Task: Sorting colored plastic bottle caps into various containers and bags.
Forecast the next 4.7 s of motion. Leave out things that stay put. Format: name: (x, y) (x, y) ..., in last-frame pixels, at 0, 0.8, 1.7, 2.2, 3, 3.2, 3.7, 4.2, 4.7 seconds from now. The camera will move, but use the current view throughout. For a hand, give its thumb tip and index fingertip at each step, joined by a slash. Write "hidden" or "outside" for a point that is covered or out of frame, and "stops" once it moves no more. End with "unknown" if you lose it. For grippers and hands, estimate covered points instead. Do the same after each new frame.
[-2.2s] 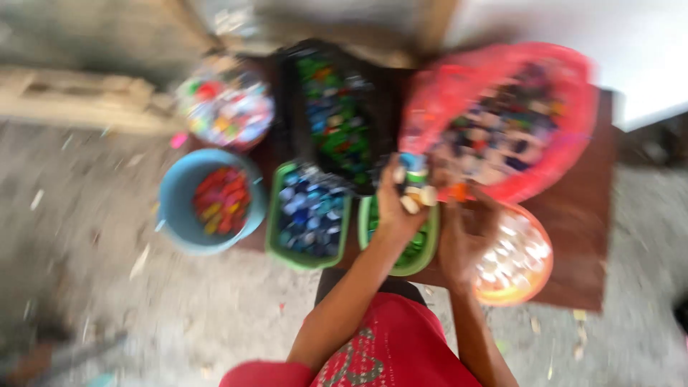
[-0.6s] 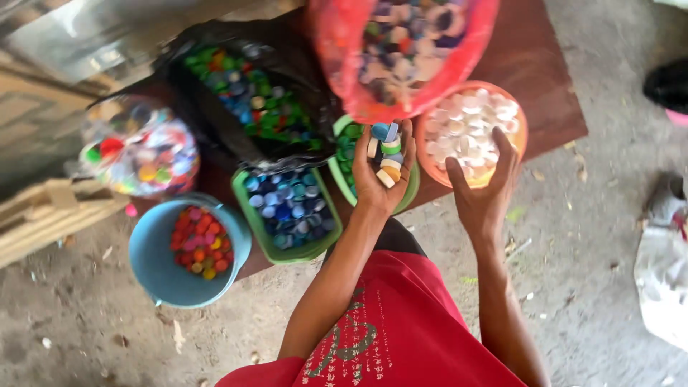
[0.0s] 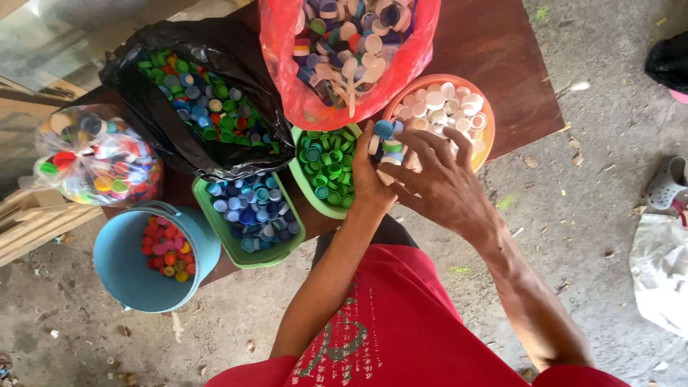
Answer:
handful of mixed-color bottle caps: (387, 144) (383, 140) (237, 215) (184, 249) (204, 234) (220, 234) (210, 241) stops
yellow bottle cap: (352, 170) (395, 160) (189, 258) hidden hidden hidden hidden hidden hidden
left hand: (366, 124)/(391, 119) (355, 119)/(376, 112) (211, 213)/(227, 196) (159, 250)/(169, 234) (186, 225)/(196, 222) (201, 220)/(209, 217) (191, 229)/(203, 224) (199, 228)/(209, 225) (199, 224)/(211, 221)
right hand: (394, 192)/(384, 169) (453, 159)/(472, 130) (202, 267)/(183, 248) (130, 273)/(110, 264) (199, 227)/(181, 212) (184, 234)/(162, 230) (202, 243)/(186, 223) (194, 252)/(186, 246) (198, 248)/(191, 245)

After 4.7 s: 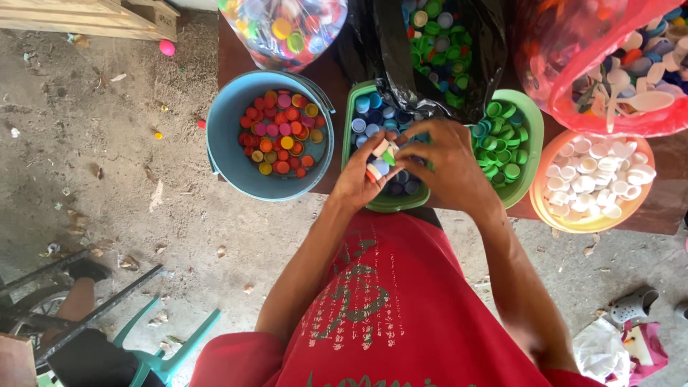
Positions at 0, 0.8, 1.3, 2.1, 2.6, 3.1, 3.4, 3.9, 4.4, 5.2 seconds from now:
handful of mixed-color bottle caps: (382, 160) (366, 154) (418, 171) (545, 192) (490, 181) (492, 190) (496, 195) (499, 202) (505, 207) hidden
red-orange bottle cap: hidden hidden hidden hidden hidden (508, 181) (512, 188) (520, 199) (522, 199) (528, 190)
left hand: (377, 135)/(390, 139) (353, 130)/(369, 127) (417, 145)/(428, 146) (551, 166)/(558, 175) (489, 154)/(499, 162) (495, 156)/(503, 176) (505, 158)/(506, 184) (507, 167)/(507, 193) (511, 180)/(509, 211) (521, 175)/(512, 197)
right hand: (403, 166)/(401, 159) (375, 164)/(376, 146) (441, 171)/(445, 162) (578, 214)/(602, 195) (556, 190)/(564, 182) (522, 194)/(523, 171) (527, 201)/(531, 179) (532, 213)/(544, 187) (531, 214)/(544, 187) (531, 204)/(554, 180)

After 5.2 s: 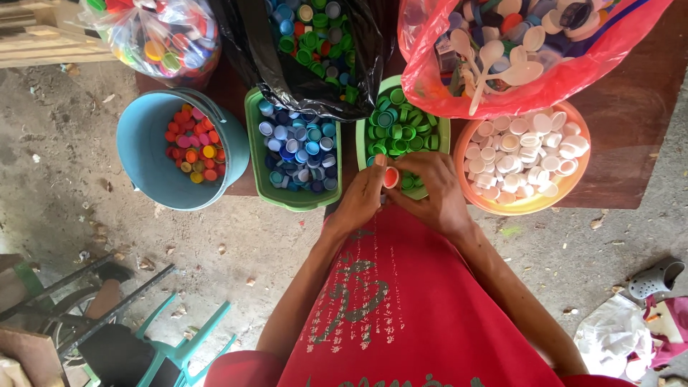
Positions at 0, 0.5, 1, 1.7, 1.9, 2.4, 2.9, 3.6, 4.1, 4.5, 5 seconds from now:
handful of mixed-color bottle caps: hidden hidden hidden hidden hidden hidden hidden hidden (206, 200) (265, 204) (339, 190)
red-orange bottle cap: (390, 177) (386, 173) (386, 178) (391, 188) (389, 191) (352, 191) (305, 192) (242, 193) (136, 160) hidden hidden
white bottle cap: hidden hidden hidden hidden hidden hidden hidden hidden (203, 191) (254, 195) (452, 172)
left hand: (383, 162)/(391, 184) (373, 156)/(391, 171) (374, 158)/(390, 180) (381, 167)/(391, 192) (380, 172)/(391, 196) (337, 174)/(350, 186) (287, 175)/(308, 201) (229, 169)/(257, 190) (190, 174)/(215, 200) (257, 176)/(275, 202) (338, 166)/(354, 174)
right hand: (389, 192)/(401, 165) (387, 183)/(391, 161) (386, 190)/(389, 164) (392, 201)/(392, 173) (389, 202)/(393, 187) (350, 199)/(355, 187) (283, 202)/(289, 192) (235, 203)/(234, 194) (151, 164)/(131, 141) (245, 210)/(240, 182) (437, 181)/(458, 169)

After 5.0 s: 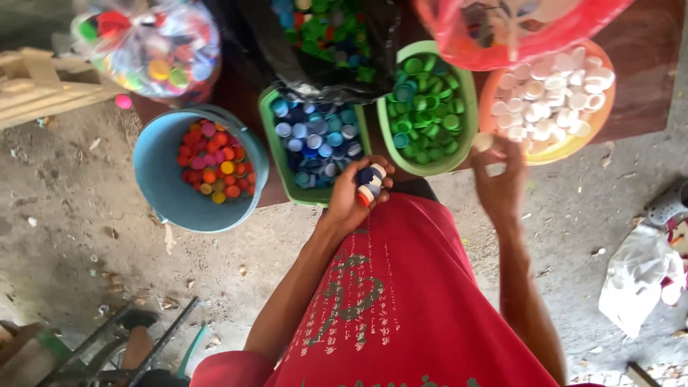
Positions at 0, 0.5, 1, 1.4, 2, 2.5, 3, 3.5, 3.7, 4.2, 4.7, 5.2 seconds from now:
handful of mixed-color bottle caps: (370, 184) (409, 168) (361, 173) (348, 177) (327, 183) (393, 155) (408, 139) (348, 149) (332, 169) (323, 174) (322, 162) (362, 160)
orange bottle cap: (363, 199) (408, 184) (360, 181) (168, 223) hidden hidden hidden hidden hidden hidden hidden hidden
white bottle cap: hidden hidden hidden hidden (323, 195) (529, 113) hidden hidden hidden hidden hidden hidden
pale blue bottle cap: hidden hidden hidden hidden hidden (393, 166) (398, 144) (404, 112) (317, 121) hidden hidden hidden
left hand: (364, 159)/(383, 164) (402, 145)/(418, 146) (362, 162)/(367, 151) (291, 180)/(292, 159) (316, 160)/(332, 156) (381, 138)/(401, 137) (398, 126)/(416, 122) (333, 134)/(350, 128) (306, 145)/(338, 147) (283, 148)/(327, 143) (296, 144)/(325, 139) (361, 157)/(369, 149)
right hand: (469, 153)/(488, 138) (430, 190)/(419, 169) (366, 189)/(355, 170) (236, 223)/(194, 192) (323, 207)/(310, 184) (513, 125)/(543, 103) (430, 163)/(420, 145) (396, 134)/(409, 96) (346, 148)/(346, 100) (319, 181)/(317, 155) (329, 181)/(320, 151) (403, 164)/(409, 151)

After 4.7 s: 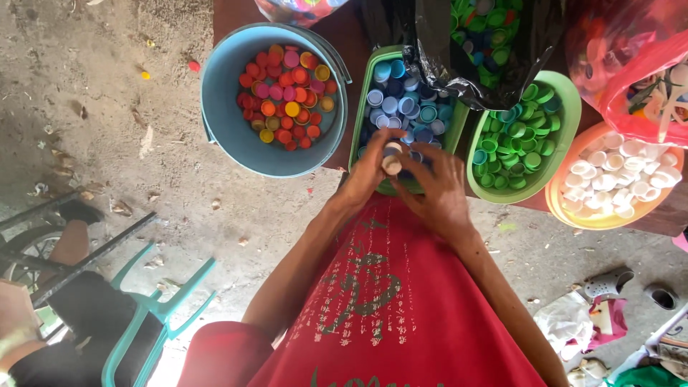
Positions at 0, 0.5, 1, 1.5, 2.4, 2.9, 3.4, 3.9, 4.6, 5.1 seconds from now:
handful of mixed-color bottle caps: (391, 158) (425, 171) (542, 203) (584, 209) (538, 209) (516, 209) hidden hidden hidden hidden
left hand: (376, 130)/(403, 135) (427, 168)/(435, 162) (544, 197)/(555, 190) (584, 214)/(590, 199) (475, 192)/(482, 178) (525, 201)/(512, 184) (509, 191)/(511, 193) (470, 196)/(473, 195) (410, 200)/(418, 192) (326, 227)/(335, 218)
right hand: (397, 182)/(405, 151) (475, 198)/(490, 189) (580, 217)/(600, 204) (575, 225)/(590, 219) (525, 215)/(539, 187) (540, 229)/(559, 206) (581, 216)/(617, 209) (633, 207)/(651, 198) (562, 87)/(578, 57) (410, 30)/outside

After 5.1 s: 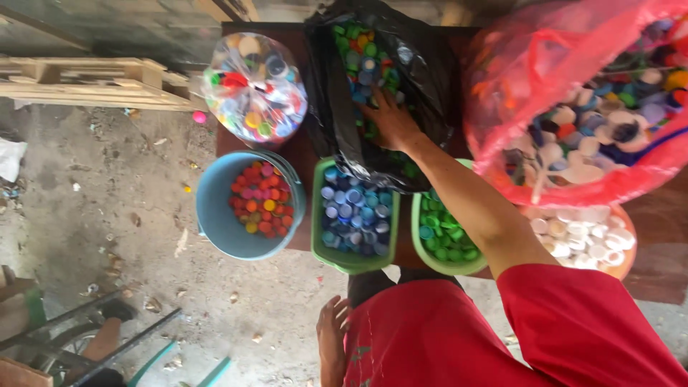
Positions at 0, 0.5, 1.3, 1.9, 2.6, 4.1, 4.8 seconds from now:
handful of green, blue and orange bottle caps: hidden hidden (408, 187) (418, 194) (423, 194) (350, 228) (353, 228)
left hand: (327, 306)/(337, 297) (299, 284)/(310, 278) (373, 155)/(402, 154) (407, 150)/(439, 144) (413, 160)/(438, 155) (342, 202)/(357, 199) (347, 204)/(361, 202)
right hand: (375, 143)/(356, 103) (381, 122)/(382, 104) (400, 173)/(409, 168) (399, 188)/(423, 172) (455, 218)/(447, 172) (327, 240)/(322, 223) (360, 223)/(362, 214)

